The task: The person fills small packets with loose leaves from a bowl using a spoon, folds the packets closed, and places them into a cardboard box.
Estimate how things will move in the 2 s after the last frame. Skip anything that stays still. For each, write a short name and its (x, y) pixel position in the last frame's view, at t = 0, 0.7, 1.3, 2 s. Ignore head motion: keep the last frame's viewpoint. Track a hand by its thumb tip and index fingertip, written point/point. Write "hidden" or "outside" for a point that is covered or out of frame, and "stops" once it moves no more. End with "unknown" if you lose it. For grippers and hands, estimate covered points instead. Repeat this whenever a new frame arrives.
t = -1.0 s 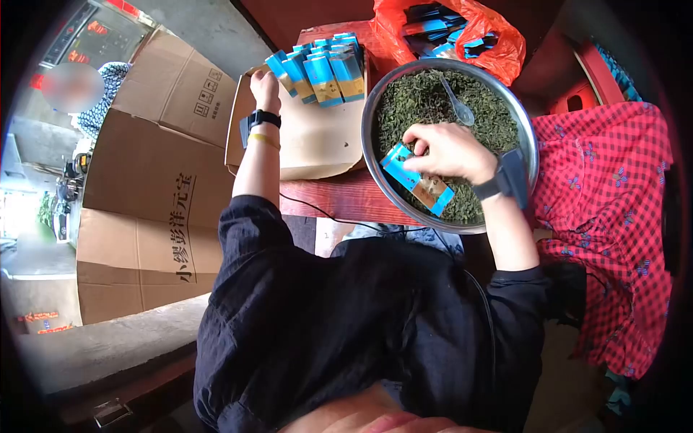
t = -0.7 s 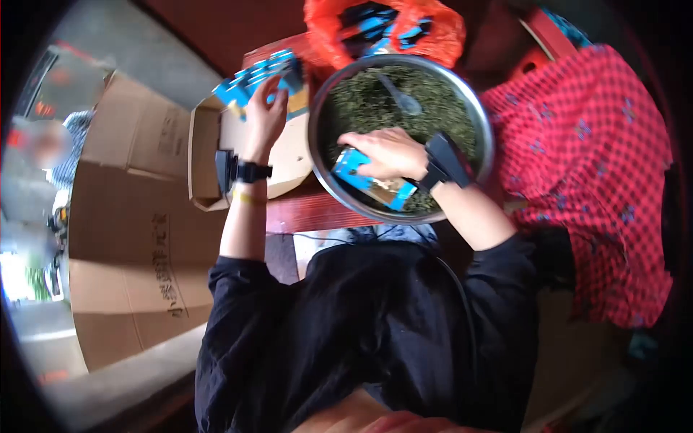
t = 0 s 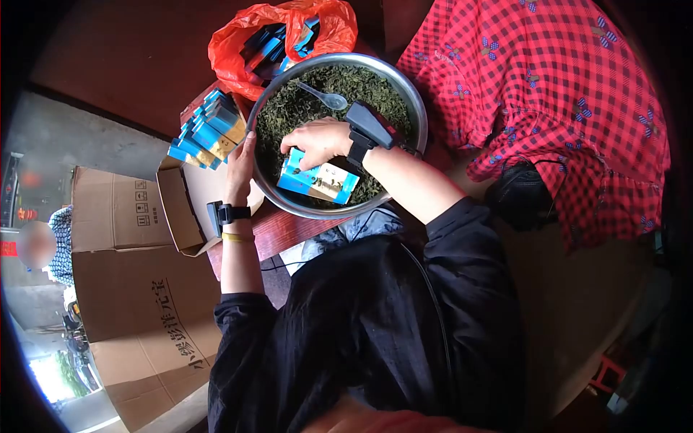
blue and gold tea packet: (318, 179) (315, 176) (293, 149) (283, 146)
left hand: (250, 132)/(256, 140) (251, 151)/(266, 162) (290, 138)/(269, 118) (252, 129)/(285, 126)
right hand: (305, 168)/(286, 154) (299, 161)/(286, 151) (281, 127)/(273, 119) (291, 264)/(241, 234)

